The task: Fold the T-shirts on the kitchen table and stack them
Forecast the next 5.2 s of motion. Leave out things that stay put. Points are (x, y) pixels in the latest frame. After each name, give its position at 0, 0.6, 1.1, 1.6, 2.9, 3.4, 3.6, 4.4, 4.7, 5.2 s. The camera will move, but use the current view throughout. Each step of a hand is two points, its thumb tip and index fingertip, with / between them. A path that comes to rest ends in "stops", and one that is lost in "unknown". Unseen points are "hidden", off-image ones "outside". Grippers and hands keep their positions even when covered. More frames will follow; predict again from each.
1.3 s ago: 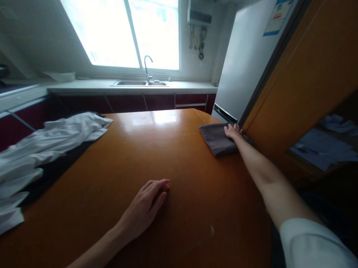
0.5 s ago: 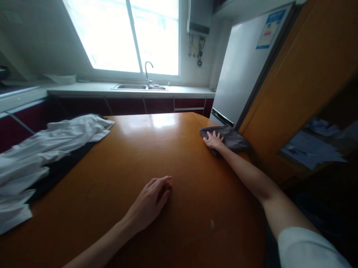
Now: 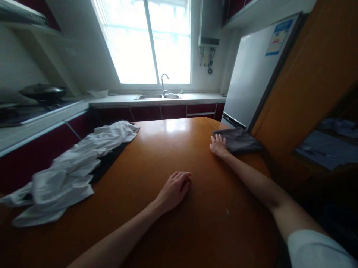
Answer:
white T-shirt: (81, 162) (81, 162) (81, 162) (81, 162) (87, 158) (132, 163) (144, 165) (159, 187) (165, 201) (164, 201)
left hand: (188, 182)/(192, 176) (189, 185)/(193, 178) (191, 189)/(194, 185) (191, 191)/(194, 187) (71, 163)/(72, 162) (167, 162)/(168, 160) (144, 154)/(147, 151) (156, 166)/(150, 175) (158, 170)/(153, 178) (149, 162)/(151, 160)
right hand: (210, 145)/(211, 138) (203, 146)/(205, 140) (196, 151)/(198, 146) (196, 152)/(198, 147) (196, 152)/(199, 148) (196, 152)/(198, 148) (193, 151)/(193, 146) (179, 159)/(176, 161) (185, 155)/(185, 153) (183, 156)/(180, 157)

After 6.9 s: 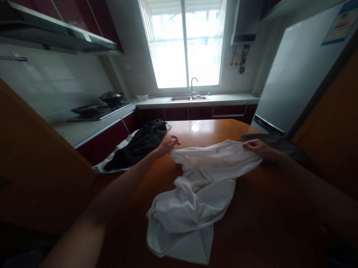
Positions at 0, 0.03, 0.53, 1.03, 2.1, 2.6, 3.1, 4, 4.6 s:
white T-shirt: (199, 190) (199, 190) (196, 194) (197, 188) (196, 83) (197, 142) (197, 153) (202, 190) (202, 190)
left hand: (179, 143)/(179, 141) (181, 147)/(181, 144) (177, 162)/(176, 162) (161, 148)/(162, 149) (147, 82)/(147, 81) (154, 150)/(160, 150) unknown
right hand: (241, 146)/(242, 151) (241, 147)/(242, 151) (252, 174)/(250, 171) (251, 145)/(248, 143) (241, 73)/(244, 74) unknown

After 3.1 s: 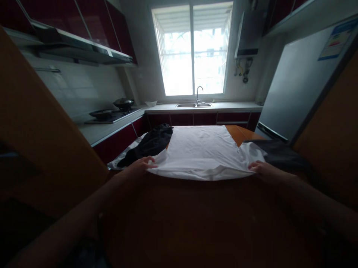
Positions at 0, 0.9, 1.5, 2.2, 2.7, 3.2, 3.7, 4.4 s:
white T-shirt: (201, 154) (205, 182) stops
right hand: (252, 176)/(249, 177) (230, 177)/(227, 178) (236, 181)/(233, 172) (261, 191)/(270, 182) (273, 184)/(276, 177) (243, 188)/(240, 177) (230, 254)/(214, 223) (224, 173)/(223, 165)

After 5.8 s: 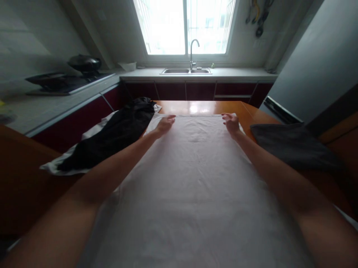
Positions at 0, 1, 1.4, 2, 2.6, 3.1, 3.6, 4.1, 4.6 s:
white T-shirt: (196, 182) (196, 182) (196, 182) (196, 182) (196, 182) (196, 182) (196, 182) (199, 193) (194, 224)
left hand: (175, 118)/(176, 117) outside/(214, 233) outside/(215, 240) (165, 204)/(168, 188) (166, 204)/(166, 188) (166, 203)/(166, 188) (112, 201)/(117, 185) (47, 234)/(37, 233) (32, 230)/(25, 239)
right hand: (225, 116)/(221, 115) (225, 241)/(219, 212) (228, 233)/(222, 208) (173, 185)/(172, 168) (172, 188)/(174, 177) (175, 187)/(174, 176) (175, 188)/(175, 177) (175, 188)/(175, 178) (174, 190)/(172, 178)

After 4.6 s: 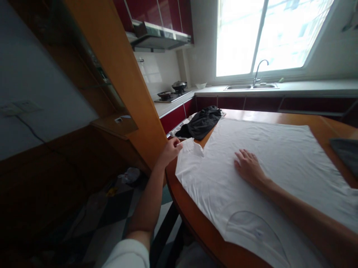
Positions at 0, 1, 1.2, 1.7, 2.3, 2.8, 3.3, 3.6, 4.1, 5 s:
left hand: (182, 145)/(180, 147) (214, 149)/(214, 149) (214, 147)/(215, 148) (213, 142)/(214, 143) (222, 150)/(226, 150) (223, 149)/(227, 149) (219, 142)/(222, 142) (214, 141)/(219, 139) (223, 152)/(226, 146) (224, 157)/(231, 152)
right hand: (236, 161)/(235, 154) (226, 183)/(228, 183) (226, 176)/(227, 179) (225, 180)/(230, 183) (227, 172)/(228, 176) (226, 184)/(231, 185) (226, 184)/(231, 188) (225, 185)/(232, 188) (225, 177)/(230, 182) (221, 190)/(210, 176)

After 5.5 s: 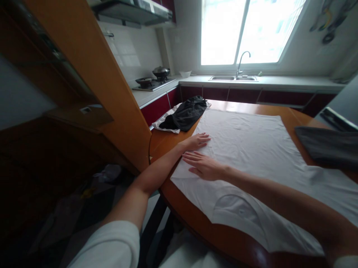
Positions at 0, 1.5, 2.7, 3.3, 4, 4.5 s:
left hand: (206, 144)/(211, 140) (214, 146)/(217, 141) stops
right hand: (189, 172)/(181, 161) (201, 174)/(199, 166) (230, 163)/(226, 157) outside outside (292, 166)/(287, 163)

